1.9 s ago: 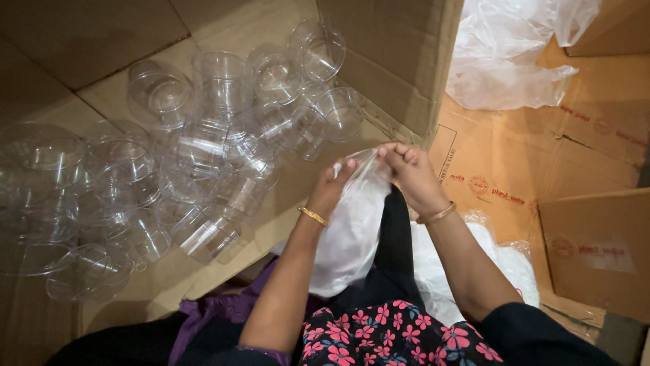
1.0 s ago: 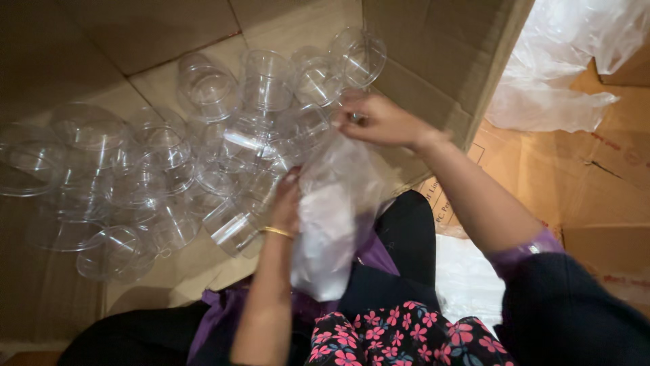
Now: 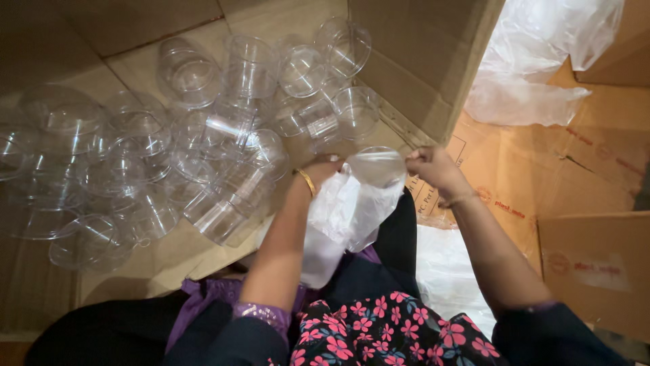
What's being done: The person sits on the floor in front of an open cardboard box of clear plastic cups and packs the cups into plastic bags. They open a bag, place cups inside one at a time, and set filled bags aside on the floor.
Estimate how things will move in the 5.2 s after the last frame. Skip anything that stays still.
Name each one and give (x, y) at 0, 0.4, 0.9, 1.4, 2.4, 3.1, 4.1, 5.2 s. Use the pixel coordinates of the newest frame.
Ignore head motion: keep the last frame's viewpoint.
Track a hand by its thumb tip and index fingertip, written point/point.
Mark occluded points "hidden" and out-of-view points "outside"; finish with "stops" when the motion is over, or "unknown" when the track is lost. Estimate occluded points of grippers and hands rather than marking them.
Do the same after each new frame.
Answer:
bunch of white plastic bags: (325, 229) (327, 229) (341, 234) (352, 233) (355, 222) (295, 219) (304, 195) (338, 227)
translucent plastic bag: (371, 198) (379, 199) (401, 197) (413, 237) hidden hidden hidden hidden
translucent plastic bag: hidden hidden hidden hidden (371, 191) (328, 196) (318, 166) (387, 201)
clear plastic cup: (376, 173) (377, 176) (408, 171) (418, 238) hidden hidden hidden hidden
clear plastic cup: (320, 122) (320, 122) (320, 122) (320, 122) (320, 122) (320, 122) (316, 130) (393, 191)
left hand: (346, 162)/(347, 163) (345, 165)/(347, 166) (363, 172)/(367, 159) (400, 161)/(396, 157) (368, 160)/(368, 156) (312, 156)/(305, 156) (298, 115)/(293, 113) (362, 161)/(369, 163)
right hand: (409, 164)/(407, 165) (401, 159)/(403, 167) (443, 148)/(435, 151) (433, 195)/(420, 207) (393, 167)/(389, 164) (389, 166)/(385, 165) (352, 153)/(349, 124) (419, 154)/(388, 166)

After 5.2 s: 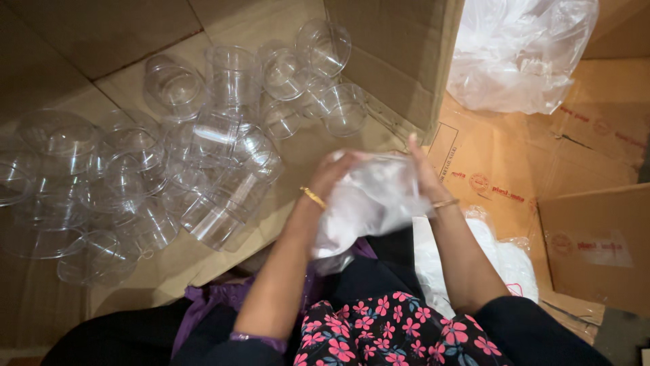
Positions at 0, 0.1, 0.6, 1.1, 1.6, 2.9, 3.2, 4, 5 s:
bunch of white plastic bags: (337, 224) (349, 223) (369, 212) (360, 197) (353, 219) (337, 198) (339, 231) (378, 213) (353, 208)
translucent plastic bag: (384, 193) (397, 204) (448, 181) hidden hidden hidden hidden hidden hidden
translucent plastic bag: hidden hidden hidden hidden (363, 181) (352, 167) (371, 179) (445, 172) hidden
clear plastic cup: (388, 183) (398, 198) (455, 176) hidden hidden hidden hidden hidden hidden
clear plastic cup: (343, 109) (343, 109) (343, 109) (343, 109) (343, 109) (357, 136) (378, 163) (449, 153) hidden
left hand: (355, 156)/(363, 158) (377, 156)/(385, 157) (378, 143)/(379, 143) (341, 129)/(355, 135) (360, 142)/(354, 141) (329, 130)/(327, 127) (346, 153)/(343, 156) (392, 121)/(392, 119) (347, 134)/(354, 128)
right hand: (411, 143)/(382, 159) (429, 144)/(385, 158) (470, 145)/(462, 146) (461, 73)/(451, 74) (380, 148)/(378, 141) (389, 130)/(383, 120) (407, 154)/(400, 149) (469, 137)/(462, 139) (377, 140)/(379, 138)

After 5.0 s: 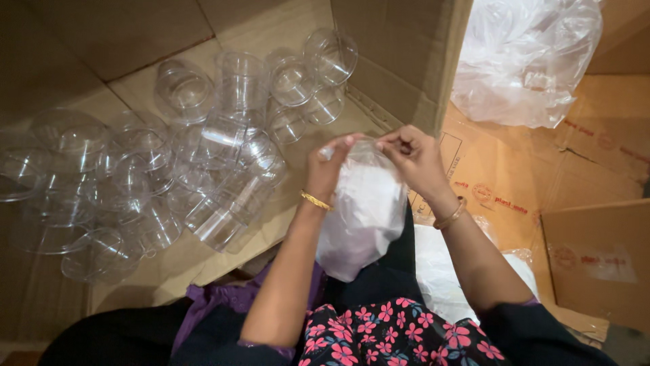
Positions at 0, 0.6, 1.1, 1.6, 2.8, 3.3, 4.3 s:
bunch of white plastic bags: (355, 213) (292, 235) (276, 206) (336, 237) (367, 206) (355, 216) (298, 248)
translucent plastic bag: (368, 193) (318, 201) (272, 160) (378, 199) hidden hidden hidden
translucent plastic bag: hidden hidden hidden hidden hidden (367, 190) (326, 217)
clear plastic cup: (221, 136) (221, 136) (241, 133) (372, 187) hidden hidden hidden
left hand: (351, 140)/(358, 135) (252, 171)/(253, 178) (231, 159)/(221, 152) (347, 186)/(348, 186) (341, 132)/(355, 137) (360, 158)/(363, 157) (299, 184)/(298, 192)
right hand: (381, 147)/(383, 145) (356, 126)/(341, 133) (273, 118)/(248, 103) (401, 181)/(404, 178) (507, 85)/(499, 86) (386, 163)/(384, 161) (395, 173)/(384, 188)

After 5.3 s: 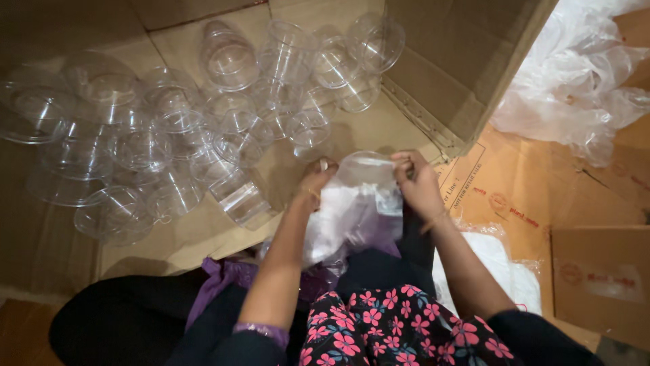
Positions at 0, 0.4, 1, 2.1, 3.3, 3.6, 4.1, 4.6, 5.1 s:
bunch of white plastic bags: (327, 224) (323, 219) (355, 227) (355, 217) (327, 222) (319, 215) (326, 218) (352, 215) (363, 205)
translucent plastic bag: (366, 198) (375, 190) (399, 204) hidden hidden hidden hidden hidden hidden
translucent plastic bag: hidden hidden hidden hidden (353, 194) (340, 181) (372, 179) (386, 173) (414, 207)
clear plastic cup: (366, 175) (365, 172) (413, 188) hidden hidden hidden hidden hidden hidden
clear plastic cup: (308, 132) (308, 132) (308, 132) (308, 132) (308, 132) (312, 130) (361, 154) (405, 150) (446, 196)
left hand: (336, 168)/(336, 169) (337, 173)/(332, 175) (389, 149)/(386, 145) (335, 138)/(344, 139) (309, 159)/(311, 160) (292, 151)/(281, 141) (333, 156)/(334, 161) (366, 138)/(362, 135) (444, 153)/(433, 135)
right hand: (397, 167)/(394, 159) (386, 162)/(387, 163) (441, 166)/(422, 164) (621, 5)/(610, 16) (406, 144)/(398, 142) (336, 123)/(335, 115) (378, 134)/(377, 135) (428, 134)/(423, 130) (482, 187)/(450, 177)

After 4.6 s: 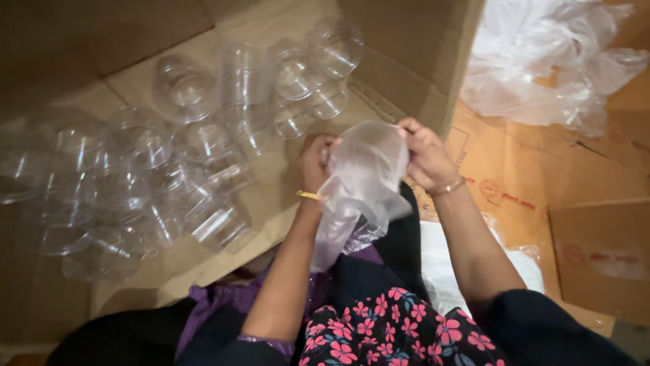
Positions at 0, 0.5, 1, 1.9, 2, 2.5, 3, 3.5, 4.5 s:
bunch of white plastic bags: (335, 224) (345, 212) (349, 207) (351, 190) (346, 194) (348, 195) (340, 225) (144, 298) (217, 270)
translucent plastic bag: (368, 175) (400, 206) (518, 115) (525, 56) (525, 56) hidden hidden hidden hidden
clear plastic cup: (371, 155) (415, 199) (520, 108) (521, 61) (521, 61) hidden hidden hidden hidden
clear plastic cup: (218, 224) (218, 224) (218, 224) (218, 224) (218, 224) (218, 224) (218, 224) (239, 214) (252, 146)
clear plastic cup: (102, 254) hidden hidden hidden hidden hidden hidden hidden (236, 216)
left hand: (339, 144)/(335, 142) (420, 148)/(407, 131) (422, 165)/(392, 127) (416, 172)/(387, 133) (412, 178)/(382, 139) (417, 166)/(392, 129) (340, 159)/(338, 132) (111, 225)/(54, 224) (223, 217)/(213, 210)
right hand: (400, 131)/(395, 128) (461, 179)/(431, 172) (512, 130)/(522, 129) (599, 81)/(636, 83) (568, 69)/(606, 70) (526, 8)/(534, 2) (471, 138)/(485, 123) (255, 223)/(249, 181) (282, 150)/(270, 108)

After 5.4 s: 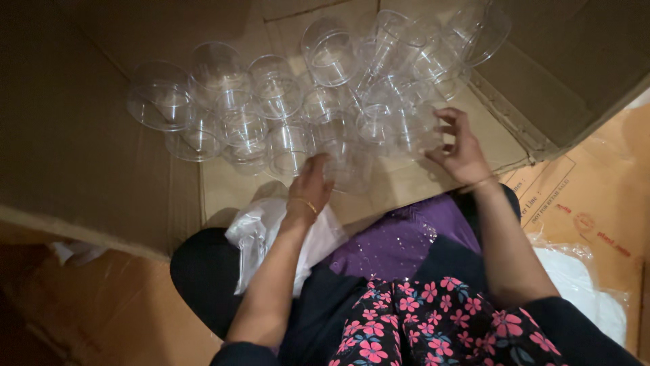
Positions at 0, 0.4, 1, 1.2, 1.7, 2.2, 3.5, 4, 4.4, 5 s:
bunch of white plastic bags: (289, 239) (285, 246) (328, 229) (333, 241) (349, 244) (330, 234) (397, 234) (406, 226) (420, 223) (415, 235)
translucent plastic bag: hidden hidden hidden (354, 211) (372, 224) (400, 218) (474, 241) outside outside outside
clear plastic cup: (343, 166) (337, 159) (340, 152) stops
clear plastic cup: (416, 130) (387, 147) (393, 146) (393, 146) (393, 146) (393, 146) (491, 217) outside outside outside
left hand: (329, 182)/(326, 157) (317, 182)/(314, 163) (320, 149)/(312, 138) (340, 175)/(336, 171) (349, 165)/(352, 167) (368, 166)/(356, 166) (462, 160)/(456, 157) (418, 150)/(422, 154) (421, 139)/(431, 156) (428, 164)/(434, 157)
right hand: (424, 154)/(438, 114) (403, 169)/(404, 126) (348, 188)/(347, 189) (369, 178)/(366, 176) (385, 167)/(382, 167) (454, 156)/(446, 155) (495, 173)/(458, 180) outside (455, 186)/(461, 161) (453, 169)/(445, 160)

